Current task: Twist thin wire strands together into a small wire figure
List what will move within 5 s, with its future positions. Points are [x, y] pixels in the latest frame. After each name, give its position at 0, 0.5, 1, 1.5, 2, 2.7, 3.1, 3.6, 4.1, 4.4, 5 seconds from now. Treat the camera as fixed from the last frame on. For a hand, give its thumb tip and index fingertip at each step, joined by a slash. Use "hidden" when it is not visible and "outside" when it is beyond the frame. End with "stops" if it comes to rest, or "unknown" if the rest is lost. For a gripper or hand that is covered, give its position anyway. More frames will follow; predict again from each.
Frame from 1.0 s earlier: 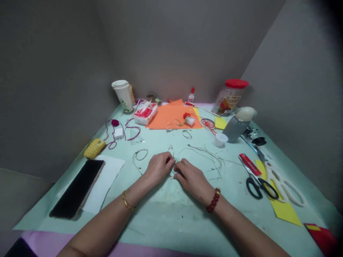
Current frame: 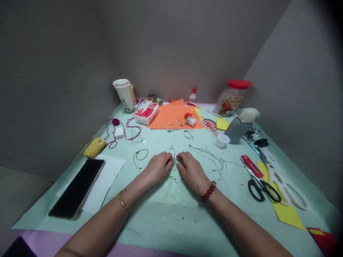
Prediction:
left hand: [171, 161]/[172, 165] [169, 160]/[171, 165] [172, 161]/[173, 166] [172, 162]/[173, 166] [172, 162]/[173, 166] [173, 162]/[173, 166] [173, 164]/[174, 166] [162, 157]/[163, 159] [172, 158]/[174, 159] [175, 157]/[171, 164] [176, 162]/[172, 165]

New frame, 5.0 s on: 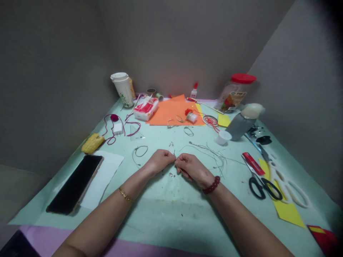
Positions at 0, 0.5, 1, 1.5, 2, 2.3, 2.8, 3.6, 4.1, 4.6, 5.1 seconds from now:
right hand: [177, 163]/[178, 165] [184, 155]/[182, 161] [188, 152]/[186, 155] [179, 157]/[178, 161] [179, 157]/[177, 161] [179, 156]/[176, 159] [174, 172]/[173, 176] [175, 173]/[176, 178] [177, 170]/[176, 176] [176, 178]/[171, 183] [174, 180]/[171, 185]

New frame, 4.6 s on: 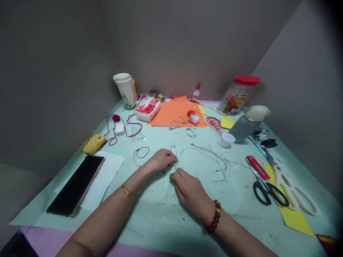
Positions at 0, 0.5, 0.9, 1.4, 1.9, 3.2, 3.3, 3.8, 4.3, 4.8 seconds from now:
right hand: [178, 181]/[172, 186] [176, 182]/[172, 188] [182, 158]/[177, 156] [180, 158]/[178, 162] [180, 159]/[181, 160] [180, 173]/[184, 180] [180, 172]/[183, 179] [179, 175]/[183, 179] [184, 171]/[184, 173] [182, 156]/[180, 160]

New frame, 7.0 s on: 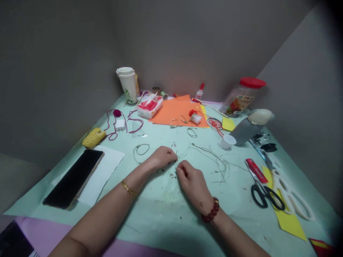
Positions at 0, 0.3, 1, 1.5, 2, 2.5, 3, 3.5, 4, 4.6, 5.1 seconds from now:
left hand: [177, 159]/[175, 161] [177, 165]/[175, 164] [171, 164]/[172, 165] [164, 145]/[164, 147] [162, 143]/[164, 144] [175, 159]/[177, 156] [175, 158]/[175, 162] [176, 158]/[175, 161] stops
right hand: [180, 168]/[179, 172] [185, 163]/[185, 169] [186, 163]/[186, 169] [184, 165]/[183, 170] [181, 168]/[180, 169] [181, 167]/[180, 169] [181, 170]/[180, 171] [183, 169]/[181, 173] [177, 173]/[176, 177] [177, 174]/[174, 178] [181, 172]/[178, 177]

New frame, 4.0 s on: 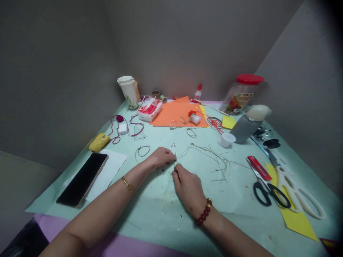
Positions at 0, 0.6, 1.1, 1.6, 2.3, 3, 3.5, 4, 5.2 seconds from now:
right hand: [176, 173]/[175, 177] [177, 173]/[173, 178] [180, 171]/[177, 176] [180, 157]/[178, 161] [179, 157]/[177, 160] [179, 156]/[177, 160] [179, 156]/[178, 159] [180, 156]/[178, 160] [190, 159]/[188, 164]

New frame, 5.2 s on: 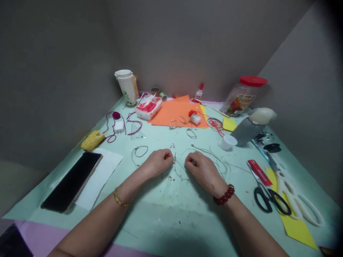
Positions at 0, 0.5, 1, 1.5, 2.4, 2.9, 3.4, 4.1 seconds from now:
left hand: [172, 160]/[172, 163] [176, 158]/[172, 161] [182, 167]/[176, 165] [176, 164]/[174, 163] [177, 162]/[175, 162] [176, 166]/[174, 163] [174, 164]/[176, 163] [172, 167]/[173, 168]
right hand: [191, 162]/[188, 167] [181, 160]/[183, 163] [178, 160]/[181, 163] [182, 164]/[182, 165] [179, 165]/[182, 169] [176, 159]/[177, 164] [181, 165]/[182, 169] [180, 162]/[184, 168]

